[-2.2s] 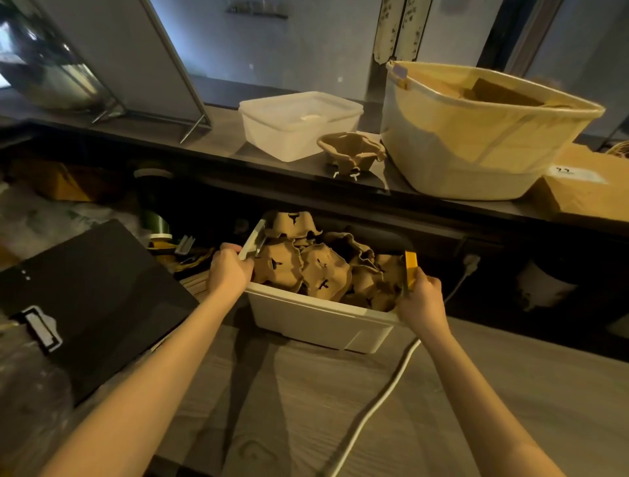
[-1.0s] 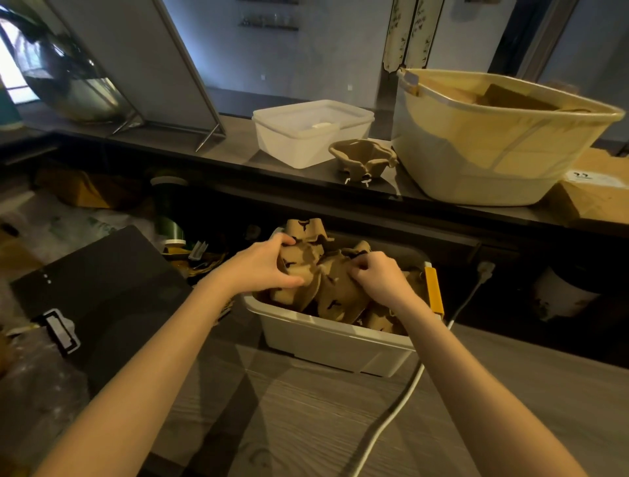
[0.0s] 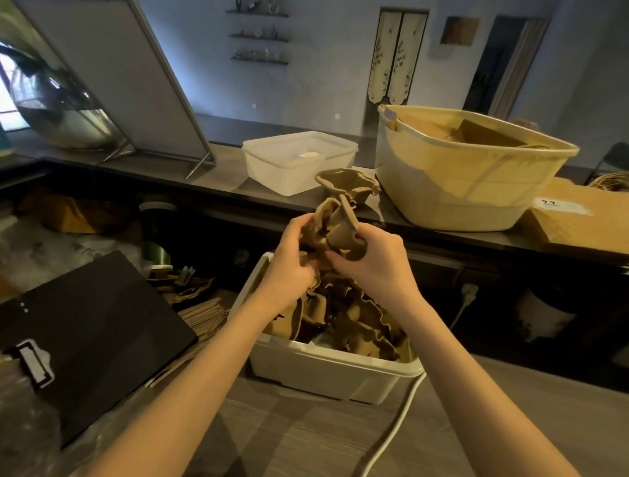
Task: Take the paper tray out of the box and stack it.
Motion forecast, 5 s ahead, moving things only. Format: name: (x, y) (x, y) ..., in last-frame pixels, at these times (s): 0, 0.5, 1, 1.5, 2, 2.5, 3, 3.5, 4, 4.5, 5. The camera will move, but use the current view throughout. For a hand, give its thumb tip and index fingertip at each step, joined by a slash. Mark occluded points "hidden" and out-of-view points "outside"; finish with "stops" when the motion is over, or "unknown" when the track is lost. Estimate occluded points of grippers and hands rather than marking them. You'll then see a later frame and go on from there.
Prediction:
brown pulp cup tray: (319, 231) (305, 255) (304, 247) (296, 246) (243, 242) (233, 244) (229, 243) (242, 233) (251, 238) (237, 245) (229, 249)
brown pulp cup tray: (343, 228) (328, 235) (333, 217) (302, 232) hidden hidden hidden hidden hidden hidden hidden
brown pulp cup tray: hidden hidden hidden hidden (291, 272) (284, 265) (290, 248) (276, 203) (260, 230) hidden hidden
left hand: (323, 256)/(321, 215) (299, 223)/(325, 240) (299, 227)/(317, 236) (276, 220)/(301, 236) (220, 227)/(232, 230) (209, 231)/(221, 235) (209, 231)/(216, 233) (245, 224)/(243, 216) (241, 232)/(247, 218) (218, 237)/(226, 234) (213, 241)/(218, 238)
right hand: (327, 248)/(332, 229) (316, 283)/(315, 261) (333, 255)/(325, 235) (297, 262)/(286, 246) (298, 277)/(307, 254) (291, 278)/(290, 244) (307, 260)/(308, 255) (304, 223)/(299, 218) (282, 253)/(284, 246) (299, 274)/(303, 253) (295, 273)/(296, 268)

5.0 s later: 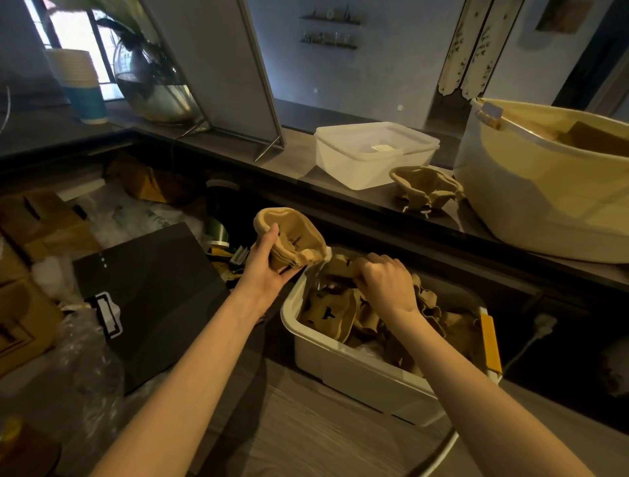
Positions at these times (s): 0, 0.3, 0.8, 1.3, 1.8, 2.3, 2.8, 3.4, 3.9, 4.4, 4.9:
brown pulp cup tray: (291, 239) (289, 239) (319, 248) (309, 242) (293, 243) (291, 245) (324, 256) (309, 244) (305, 246) (302, 240) (338, 274)
brown pulp cup tray: (341, 269) (359, 246) (332, 231) hidden hidden hidden hidden hidden hidden hidden hidden
brown pulp cup tray: (330, 314) (330, 314) (330, 314) (330, 314) (327, 311) (364, 276) (330, 236) hidden hidden hidden hidden
brown pulp cup tray: hidden (366, 317) (366, 317) (366, 317) (366, 317) (366, 317) (366, 317) (366, 317) (354, 307) (389, 258) (372, 265)
left hand: (278, 229)/(281, 226) (280, 227)/(275, 225) (296, 221)/(315, 221) (287, 228)/(301, 226) (274, 226)/(284, 225) (278, 226)/(284, 232) (295, 222)/(328, 238) (290, 232)/(297, 232) (288, 234)/(296, 234) (289, 229)/(291, 235) (328, 240)/(350, 260)
right hand: (354, 273)/(355, 268) (379, 245)/(382, 242) (370, 232)/(362, 230) (363, 248)/(362, 251) (337, 289)/(348, 287) (377, 252)/(378, 241) (351, 253)/(354, 234) (360, 286)/(364, 265) (347, 310)/(349, 277) (405, 237)/(397, 226) (368, 221)/(361, 203)

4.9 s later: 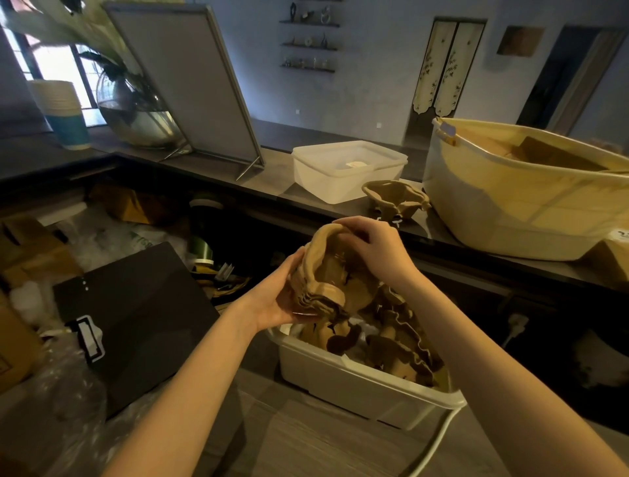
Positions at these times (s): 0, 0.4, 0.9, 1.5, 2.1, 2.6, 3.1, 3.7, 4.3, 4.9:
brown pulp cup tray: (316, 282) (322, 278) (282, 257) (270, 258) (290, 254) (289, 253) (293, 255) (324, 270) (345, 267) (318, 263)
brown pulp cup tray: (329, 334) (329, 334) (323, 330) (322, 299) (326, 243) (323, 259) (323, 259) (347, 261) hidden hidden
brown pulp cup tray: hidden hidden hidden hidden hidden hidden hidden (385, 309) (385, 309) (374, 293)
left hand: (305, 250)/(327, 269) (302, 253)/(319, 264) (254, 241)/(270, 243) (244, 243)/(259, 246) (288, 237)/(298, 241) (291, 235)/(310, 246) (292, 238)/(306, 248) (311, 246)/(328, 248) (330, 249)/(341, 253) (305, 246)/(307, 253)
right hand: (342, 232)/(335, 216) (339, 236)/(330, 222) (323, 334)/(322, 298) (313, 309)/(326, 272) (317, 259)/(333, 215) (308, 290)/(325, 217) (323, 284)/(329, 222) (369, 239)/(368, 255) (401, 255)/(399, 268) (386, 286)/(387, 282)

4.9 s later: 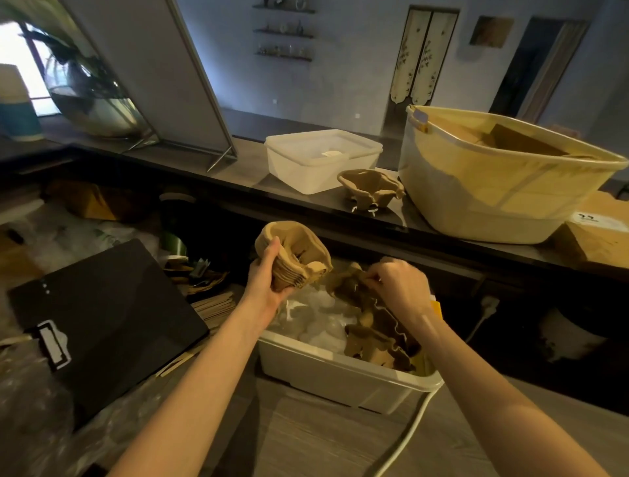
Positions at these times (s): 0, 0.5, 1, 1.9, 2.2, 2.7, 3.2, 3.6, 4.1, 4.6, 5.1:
brown pulp cup tray: (294, 256) (294, 249) (311, 250) (302, 265) (326, 277) (324, 266) (316, 271) (303, 271) (329, 272) (348, 273) (333, 270)
brown pulp cup tray: (351, 283) (347, 216) (316, 242) hidden hidden hidden hidden hidden hidden hidden hidden
brown pulp cup tray: (381, 323) (381, 323) (381, 323) (370, 278) (343, 246) hidden hidden hidden hidden hidden hidden
brown pulp cup tray: (374, 347) (374, 347) (374, 347) (374, 347) (374, 347) (374, 347) (372, 343) (379, 261) (335, 251) hidden hidden
left hand: (279, 238)/(283, 245) (289, 238)/(276, 240) (299, 242)/(283, 240) (297, 241)/(287, 260) (308, 243)/(324, 265) (309, 248)/(319, 257) (306, 254)/(304, 262) (302, 252)/(283, 268) (320, 254)/(330, 264) (334, 259)/(335, 266) (320, 257)/(323, 263)
right hand: (363, 276)/(364, 272) (379, 226)/(374, 224) (340, 256)/(339, 272) (386, 265)/(386, 262) (360, 255)/(363, 247) (367, 262)/(361, 243) (380, 346)/(383, 338) (389, 267)/(391, 261) (347, 286)/(349, 273) (415, 268)/(408, 261) (390, 316)/(405, 310)

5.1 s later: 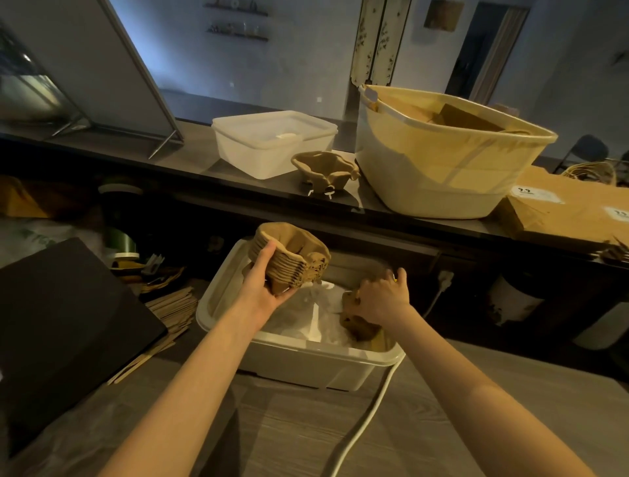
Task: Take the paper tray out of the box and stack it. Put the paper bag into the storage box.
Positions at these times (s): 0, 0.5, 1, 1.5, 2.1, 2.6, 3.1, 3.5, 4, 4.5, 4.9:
brown pulp cup tray: (290, 256) (281, 254) (298, 263) (296, 256) (280, 292) (280, 402) (270, 432) stops
brown pulp cup tray: (360, 315) (346, 290) (305, 221) (291, 243) hidden hidden hidden hidden hidden hidden hidden
bunch of white paper scraps: (313, 313) (313, 313) (313, 313) (313, 313) (313, 313) (313, 313) (313, 313) (313, 313) (313, 313) (302, 313) (297, 312)
left hand: (276, 243)/(281, 249) (268, 241)/(270, 249) (284, 245)/(293, 258) (267, 243)/(288, 251) (228, 278)/(270, 286) (235, 382)/(263, 382) (237, 418)/(228, 429) (231, 397)/(222, 402) (295, 282)/(297, 287) (299, 295)/(277, 271) (290, 301)/(259, 280)
right hand: (351, 297)/(366, 289) (349, 282)/(354, 250) (324, 248)/(317, 234) (331, 230)/(327, 218) (315, 278)/(298, 293) (315, 402)/(296, 410) (293, 433)/(289, 443) (305, 416)/(304, 414) (332, 298)/(327, 300) (319, 316)/(340, 284) (304, 322)/(335, 305)

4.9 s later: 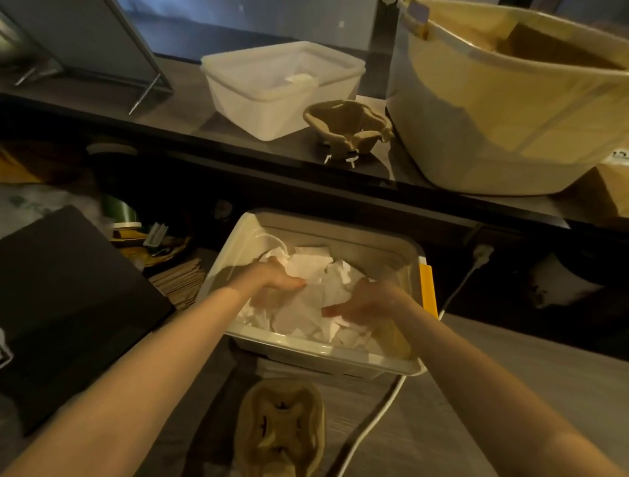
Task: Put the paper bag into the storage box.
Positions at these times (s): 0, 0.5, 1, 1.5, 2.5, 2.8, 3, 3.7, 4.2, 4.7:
bunch of white paper scraps: (313, 293) (314, 293) (315, 291) (311, 289) (310, 275) (310, 250) (308, 236) (589, 273) (567, 351) (508, 348)
left hand: (304, 282)/(271, 255) (288, 290)/(284, 266) (289, 286)/(276, 267) (298, 278)/(289, 264) (321, 260)/(292, 261) (322, 237)/(299, 218) (320, 229)/(301, 198) (587, 269)/(559, 197) (582, 355)/(545, 303) (511, 342)/(477, 298)
right hand: (319, 310)/(355, 286) (319, 317)/(352, 293) (306, 310)/(336, 288) (308, 306)/(352, 270) (299, 292)/(312, 268) (287, 265)/(315, 227) (295, 254)/(330, 197) (535, 293)/(608, 210) (545, 363)/(572, 313) (521, 348)/(551, 309)

